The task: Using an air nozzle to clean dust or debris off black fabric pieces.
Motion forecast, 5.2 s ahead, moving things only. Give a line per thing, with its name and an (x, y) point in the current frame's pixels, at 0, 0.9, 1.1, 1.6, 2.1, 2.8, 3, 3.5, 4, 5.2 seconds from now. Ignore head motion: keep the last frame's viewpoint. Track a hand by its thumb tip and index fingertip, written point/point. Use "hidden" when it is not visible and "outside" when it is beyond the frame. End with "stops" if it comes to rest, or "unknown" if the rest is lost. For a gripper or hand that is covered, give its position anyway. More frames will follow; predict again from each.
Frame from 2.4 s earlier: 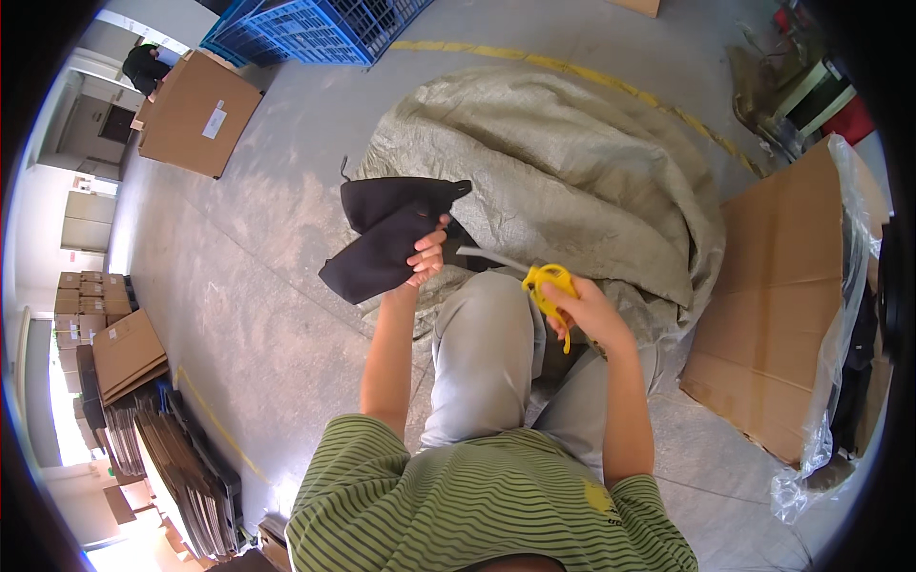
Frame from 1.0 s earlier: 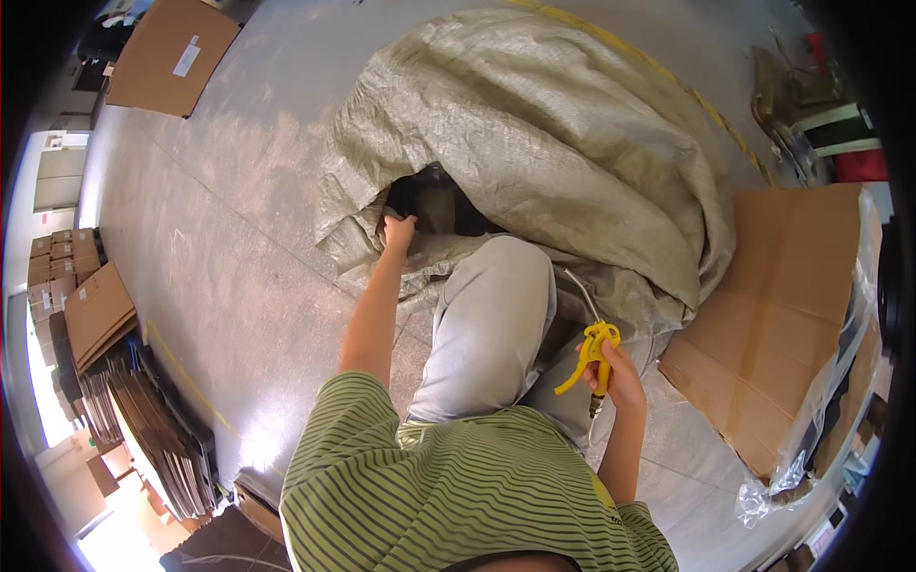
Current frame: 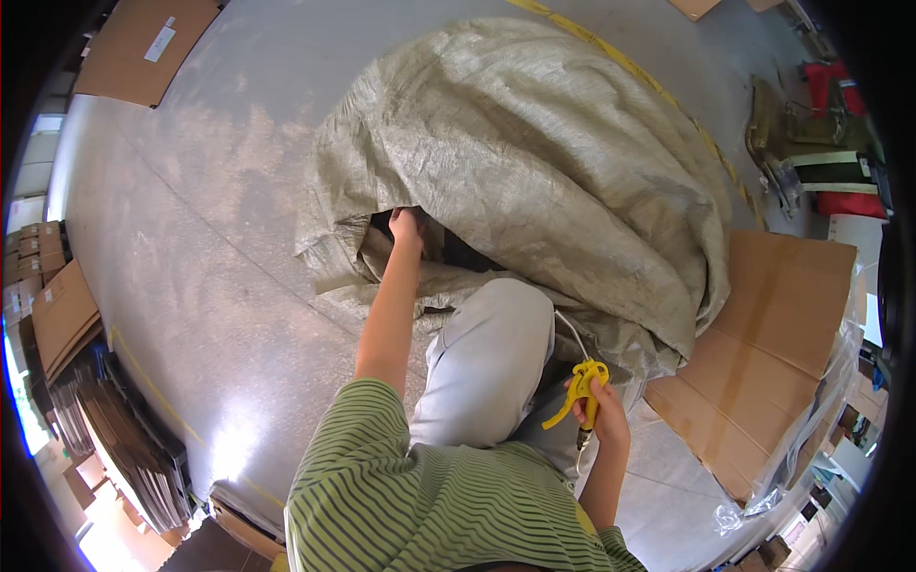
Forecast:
yellow air blow gun: (587, 379) (606, 385) (600, 380) (591, 323) (577, 341) (589, 313) (574, 321) (602, 326) (634, 391) (599, 367)
bunch of black fabric pieces: hidden (412, 216) (397, 212) (414, 248) (460, 229) (465, 229) (350, 198) (433, 211) hidden hidden
left hand: (412, 205)/(410, 198) (449, 235)/(392, 214) (411, 223)/(390, 218) (396, 288)/(376, 286) (406, 234)/(399, 226) (434, 222)/(416, 223) (375, 220)/(386, 213) (396, 192)/(390, 190) unknown
right hand: (597, 376)/(569, 383) (619, 382)/(590, 387) (608, 382)/(581, 387) (589, 328)/(579, 324) (573, 348)/(562, 340) (597, 312)/(586, 304) (569, 329)/(560, 322) (592, 334)/(579, 337) (643, 391)/(611, 386) (612, 363)/(581, 367)

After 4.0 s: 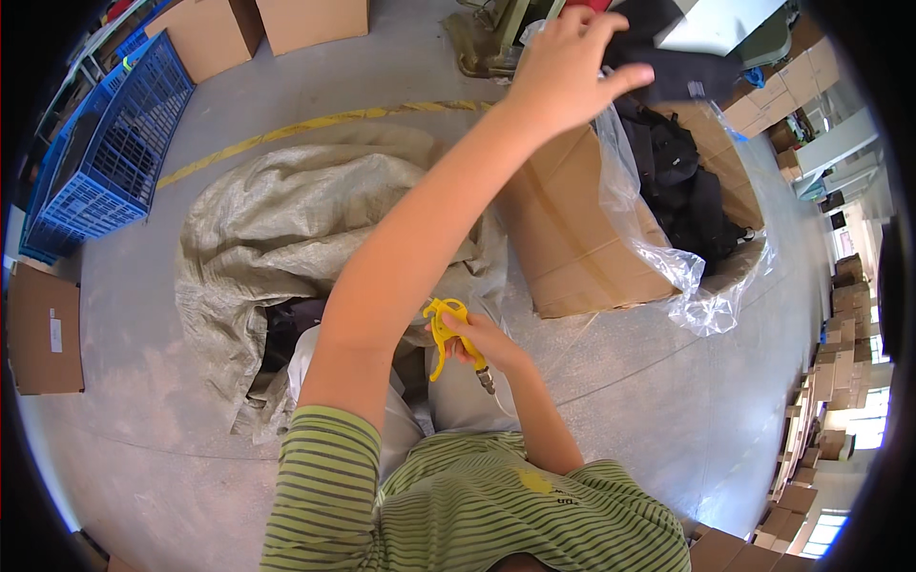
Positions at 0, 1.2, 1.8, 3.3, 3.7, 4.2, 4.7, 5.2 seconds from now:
yellow air blow gun: (449, 319) (425, 328) (386, 323) (388, 294) (390, 282) (365, 317) (398, 292) (370, 277)
bunch of black fabric pieces: hidden (345, 309) (293, 336) (286, 261) (249, 249) (260, 259) (218, 296) (231, 330)
left hand: (637, 67)/(614, 32) (318, 306)/(316, 305) (268, 343)/(260, 347) (245, 278)/(259, 251) (214, 263)/(214, 264) (226, 282)/(234, 282) (236, 307)/(230, 288) (213, 326)/(228, 319)
right hand: (446, 312)/(435, 332) (429, 317)/(418, 341) (384, 318)/(384, 341) (387, 271)/(393, 284) (379, 282)/(383, 296) (356, 323)/(369, 331) (392, 290)/(397, 307) (362, 279)/(369, 295)

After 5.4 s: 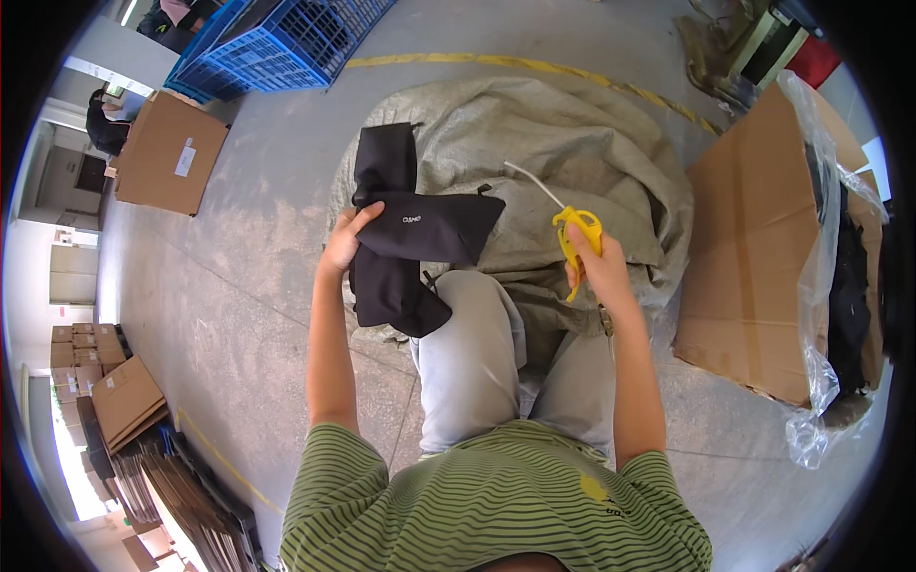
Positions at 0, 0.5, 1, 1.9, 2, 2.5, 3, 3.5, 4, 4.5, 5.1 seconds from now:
yellow air blow gun: (578, 232) (542, 256) (613, 309) (673, 278) (669, 244) (672, 143) (698, 197) (702, 256) (690, 290) (599, 249) (601, 277)
large grey-green woven sack: (521, 200) (521, 200) (521, 200) (521, 200) (502, 205) (509, 202) (508, 178) (524, 176) stops
bunch of black fabric pieces: (408, 232) (393, 200) (761, 59) hidden hidden hidden hidden hidden hidden hidden hidden
bunch of black fabric pieces: hidden hidden hidden hidden hidden hidden hidden (556, 151) (559, 131) (461, 167) (410, 245)
left hand: (377, 204)/(387, 215) (378, 204)/(357, 202) (759, 5)/outside (459, 266)/(454, 277) (464, 259)/(446, 244) (474, 39)/outside (533, 172)/(510, 145) (532, 142)/(554, 116) (544, 125)/(548, 109) (451, 147)/(427, 138) (442, 219)/(443, 218)
right hand: (565, 231)/(562, 250) (543, 241)/(541, 256) (619, 304)/(586, 309) (672, 293)/(676, 270) (651, 261)/(673, 229) (662, 187)/(649, 138) (648, 222)/(676, 187) (701, 267)/(724, 240) (677, 292)/(666, 288) (605, 247)/(603, 240) (595, 296)/(591, 291)

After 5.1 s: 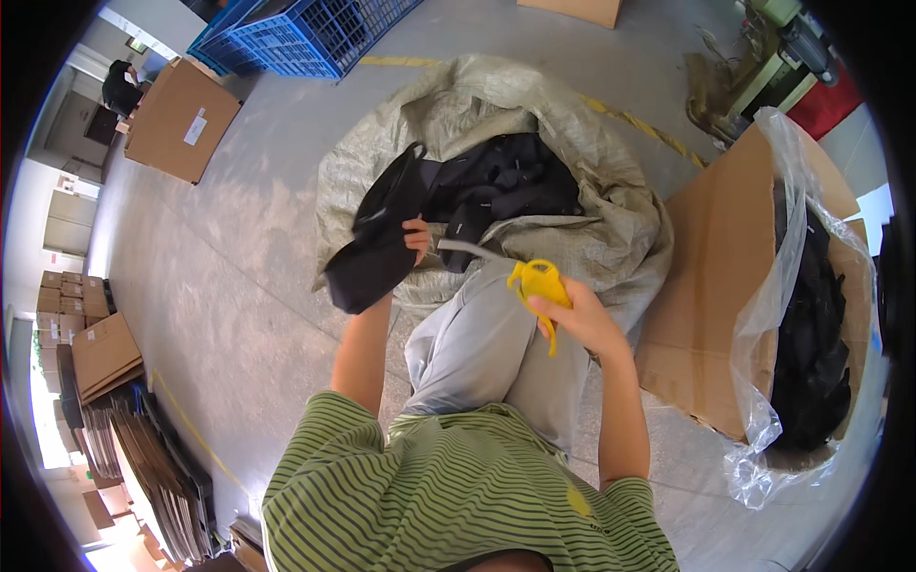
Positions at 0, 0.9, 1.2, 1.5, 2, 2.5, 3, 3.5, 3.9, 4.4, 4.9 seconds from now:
yellow air blow gun: (541, 285) (622, 376) (597, 362) (572, 347) (583, 341) (587, 310) (570, 278) (540, 295) (550, 315) (604, 340) (611, 335)
bunch of black fabric pieces: (464, 236) (464, 236) (464, 236) (464, 236) (470, 248) (521, 210) (472, 204) (435, 213) (412, 184) (827, 382) hidden
left hand: (412, 216)/(411, 215) (838, 443)/(853, 398) outside outside/(444, 515) (476, 230)/(465, 229) (534, 208)/(528, 189) (464, 215)/(456, 204) (411, 180)/(437, 190) (418, 181)/(425, 176) (759, 209)/(764, 189) (502, 213)/(495, 177)
right hand: (532, 300)/(531, 296) (613, 381)/(599, 385) (585, 370)/(575, 380) (561, 354)/(555, 365) (577, 344)/(569, 360) (582, 313)/(574, 318) (568, 279)/(575, 278) (536, 301)/(546, 286) (547, 320)/(548, 315) (598, 344)/(583, 347) (601, 337)/(593, 335)

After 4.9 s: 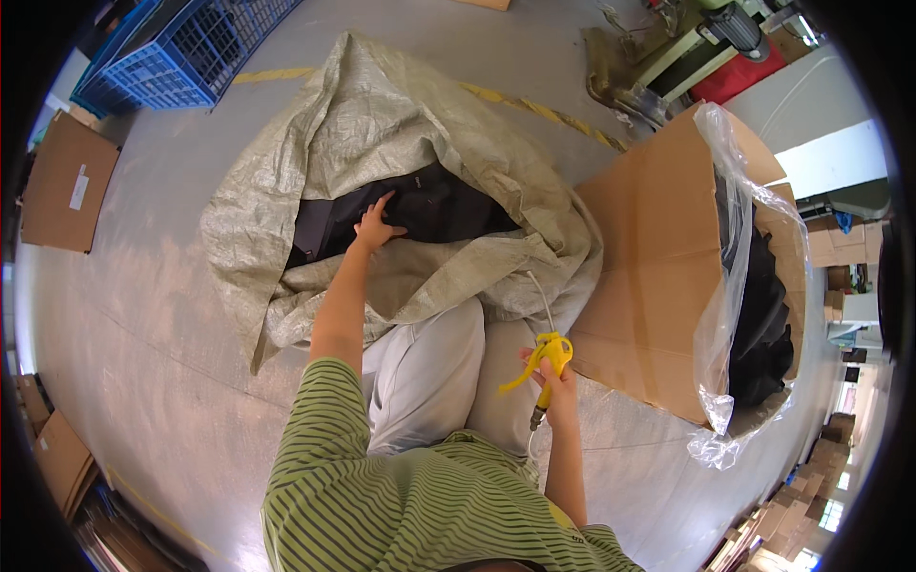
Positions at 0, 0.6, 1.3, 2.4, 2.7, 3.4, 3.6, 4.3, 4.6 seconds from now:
yellow air blow gun: (552, 353) (511, 322) (443, 325) (402, 322) (399, 300) (453, 339) (465, 347) (465, 351) (480, 362)
bunch of black fabric pieces: (401, 207) (382, 207) (325, 271) (275, 270) (246, 259) (808, 269) hidden hidden hidden
left hand: (404, 235)/(391, 194) (397, 207)/(374, 200) (295, 253)/(313, 257) (251, 259)/(257, 254) (225, 254)/(246, 234) (814, 246)/(787, 175) (666, 181)/(674, 180) (322, 211)/(360, 229) (332, 195)/(354, 200)
right hand: (543, 360)/(533, 356) (502, 330)/(495, 335) (445, 324)/(449, 312) (402, 329)/(405, 318) (385, 322)/(386, 312) (430, 359)/(428, 366) (459, 355)/(455, 367) (462, 355)/(463, 364) (481, 364)/(468, 369)

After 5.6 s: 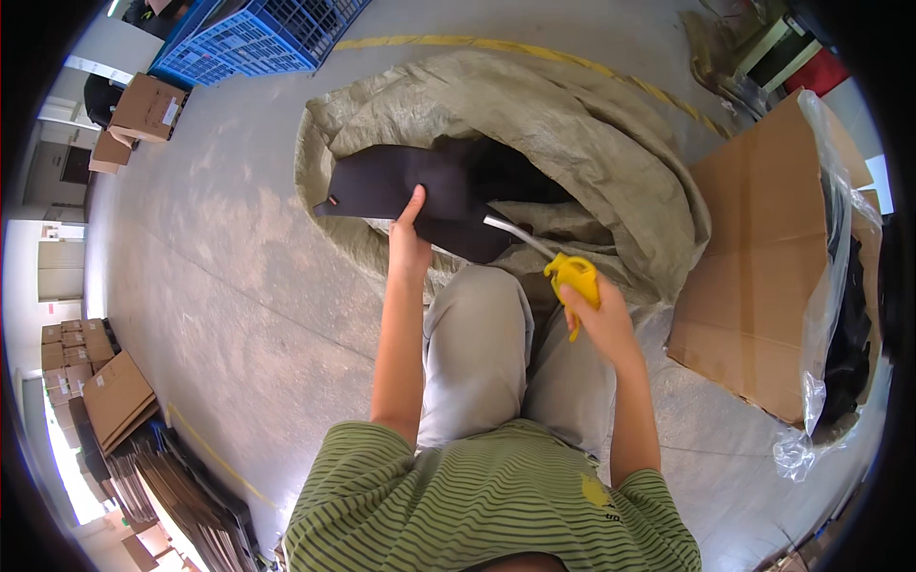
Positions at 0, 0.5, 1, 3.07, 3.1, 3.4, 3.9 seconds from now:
yellow air blow gun: (572, 279) (545, 256) (588, 252) (574, 370) (574, 371) (575, 369) (600, 380)
bunch of black fabric pieces: (418, 193) (403, 201) (376, 242) hidden hidden hidden hidden
left hand: (419, 187)/(422, 178) (359, 189)/(378, 177) (369, 193)/(384, 198) (495, 215)/(487, 189) (500, 217)/(493, 186) (497, 217)/(487, 194) (515, 209)/(503, 190)
right hand: (564, 288)/(563, 278) (543, 261)/(545, 250) (570, 273)/(566, 270) (573, 374)/(568, 388) (571, 373)/(567, 388) (573, 371)/(568, 385) (605, 382)/(588, 380)

